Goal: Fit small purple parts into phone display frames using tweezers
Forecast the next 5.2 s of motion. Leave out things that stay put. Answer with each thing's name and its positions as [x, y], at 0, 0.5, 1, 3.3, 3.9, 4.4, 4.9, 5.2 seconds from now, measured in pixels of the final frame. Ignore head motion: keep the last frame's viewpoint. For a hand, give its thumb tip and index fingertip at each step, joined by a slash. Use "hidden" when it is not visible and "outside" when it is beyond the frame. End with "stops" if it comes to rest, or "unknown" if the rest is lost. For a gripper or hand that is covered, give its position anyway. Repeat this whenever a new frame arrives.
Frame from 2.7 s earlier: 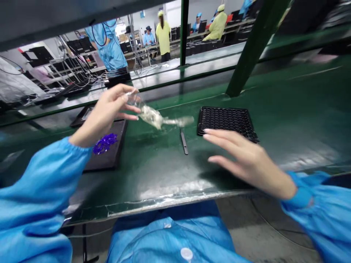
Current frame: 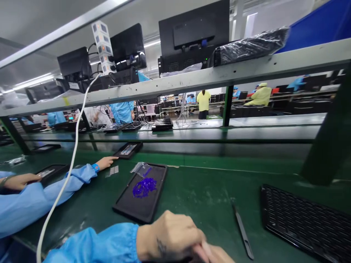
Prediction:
crumpled clear bag with yellowish contents: hidden hidden [191, 246] hidden hidden [187, 212] [191, 213] [179, 194]
left hand: [202, 243]/[204, 244] [183, 199]/[178, 225] [194, 218]/[206, 225] [182, 211]/[186, 211] [190, 226]/[183, 236] [185, 225]/[193, 208] [185, 213]/[194, 212] [179, 192]/[177, 192]

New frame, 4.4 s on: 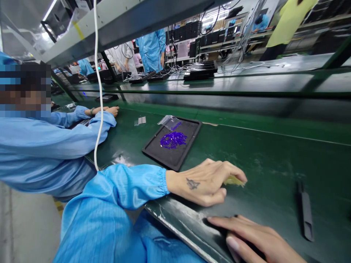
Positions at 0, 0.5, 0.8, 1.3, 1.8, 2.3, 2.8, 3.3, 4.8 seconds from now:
crumpled clear bag with yellowish contents: [234, 180] [242, 184] [223, 159] [228, 192] [215, 191] [225, 190] [239, 190] [241, 182] [222, 181]
left hand: [228, 191]/[245, 178] [233, 181]/[247, 184] [230, 158]/[221, 155] [230, 204]/[254, 205] [220, 200]/[234, 195] [225, 194]/[213, 195] [245, 223]/[240, 171] [162, 165]/[165, 161] [207, 191]/[226, 180]

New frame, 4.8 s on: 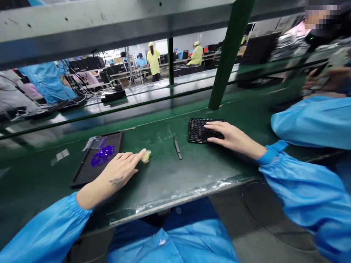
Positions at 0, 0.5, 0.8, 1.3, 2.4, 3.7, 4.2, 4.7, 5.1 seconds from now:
crumpled clear bag with yellowish contents: [146, 156] [168, 154] stops
black grid tray lid: [207, 131] [205, 131] [205, 129] [208, 125] [218, 126] hidden hidden [221, 122] [217, 123]
left hand: [137, 167]/[143, 153] [185, 143]/[186, 142] [185, 136]/[191, 136] [180, 141]/[179, 142] [186, 146]/[192, 142] [197, 125]/[200, 127] [202, 122]/[203, 123] [197, 130]/[199, 132] [200, 129]/[202, 131]
right hand: [206, 139]/[201, 128] [205, 144]/[201, 139] [206, 139]/[205, 135] [214, 130]/[213, 127] [220, 124]/[218, 125] unknown

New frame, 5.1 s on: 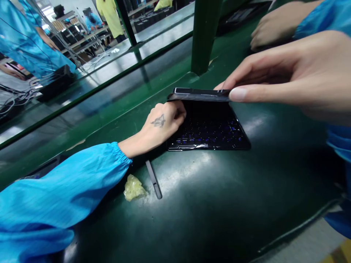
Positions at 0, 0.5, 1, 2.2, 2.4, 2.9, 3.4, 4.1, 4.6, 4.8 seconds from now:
black grid tray lid: [208, 95] [214, 97] [208, 112] [201, 116] [204, 114] hidden hidden hidden hidden hidden
black grid tray with purple parts: [207, 129] [207, 129] [207, 129] [202, 140] [205, 139] [192, 119] hidden hidden hidden hidden
left hand: [180, 115]/[185, 116] [180, 115]/[181, 117] [160, 118]/[163, 111] [173, 119]/[173, 122] [174, 119]/[175, 114] [98, 78]/[107, 45] unknown
right hand: [228, 93]/[221, 95] [223, 96]/[220, 100] [209, 134]/[197, 126] [222, 119]/[210, 107] [224, 115]/[213, 104] unknown

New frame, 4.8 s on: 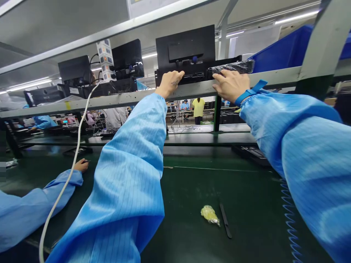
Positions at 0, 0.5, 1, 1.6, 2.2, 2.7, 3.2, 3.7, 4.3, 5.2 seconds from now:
crumpled clear bag with yellowish contents: [210, 214] [210, 214] [210, 214] [205, 213] hidden hidden hidden [161, 178] stops
black tweezers: [225, 219] [225, 219] [225, 219] [225, 219] [222, 191] [243, 219] [252, 226] [244, 180] [193, 183] [194, 183]
black foam phone tray: [253, 155] [253, 155] [253, 155] [253, 155] [253, 155] [253, 155] [247, 162] [196, 218] [187, 234] [187, 234]
phone display frame: [242, 156] [242, 156] [242, 156] [242, 156] [242, 156] [242, 156] [241, 157] [193, 200] [180, 216] [175, 218]
left hand: [175, 79]/[180, 78] [182, 88]/[184, 76] [195, 107]/[203, 99] [200, 210]/[202, 209] [165, 187]/[170, 175] [221, 172]/[227, 167] [233, 170]/[232, 164] [164, 240]/[168, 244] [182, 247]/[182, 246] [142, 177]/[141, 180]
right hand: [213, 86]/[213, 78] [202, 140]/[196, 134] [213, 181]/[205, 177] [211, 199]/[212, 196] [218, 187]/[215, 186] [221, 203]/[217, 193] [222, 207]/[220, 205] [230, 170]/[224, 172] [187, 181]/[188, 183] [188, 182]/[191, 184]

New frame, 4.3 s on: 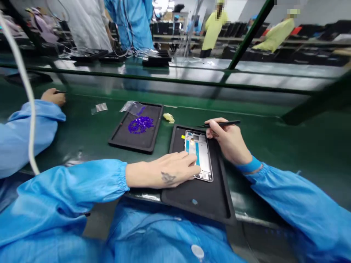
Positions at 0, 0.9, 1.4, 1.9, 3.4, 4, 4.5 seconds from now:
black tweezers: [220, 124] [216, 123] [218, 123] [219, 123] [211, 127] [209, 127] [211, 124]
left hand: [192, 174]/[191, 173] [149, 115]/[147, 118] [147, 125]/[146, 127] [148, 123]/[148, 127] [185, 136]/[188, 135] [186, 135]/[188, 135] [188, 135]/[188, 135]

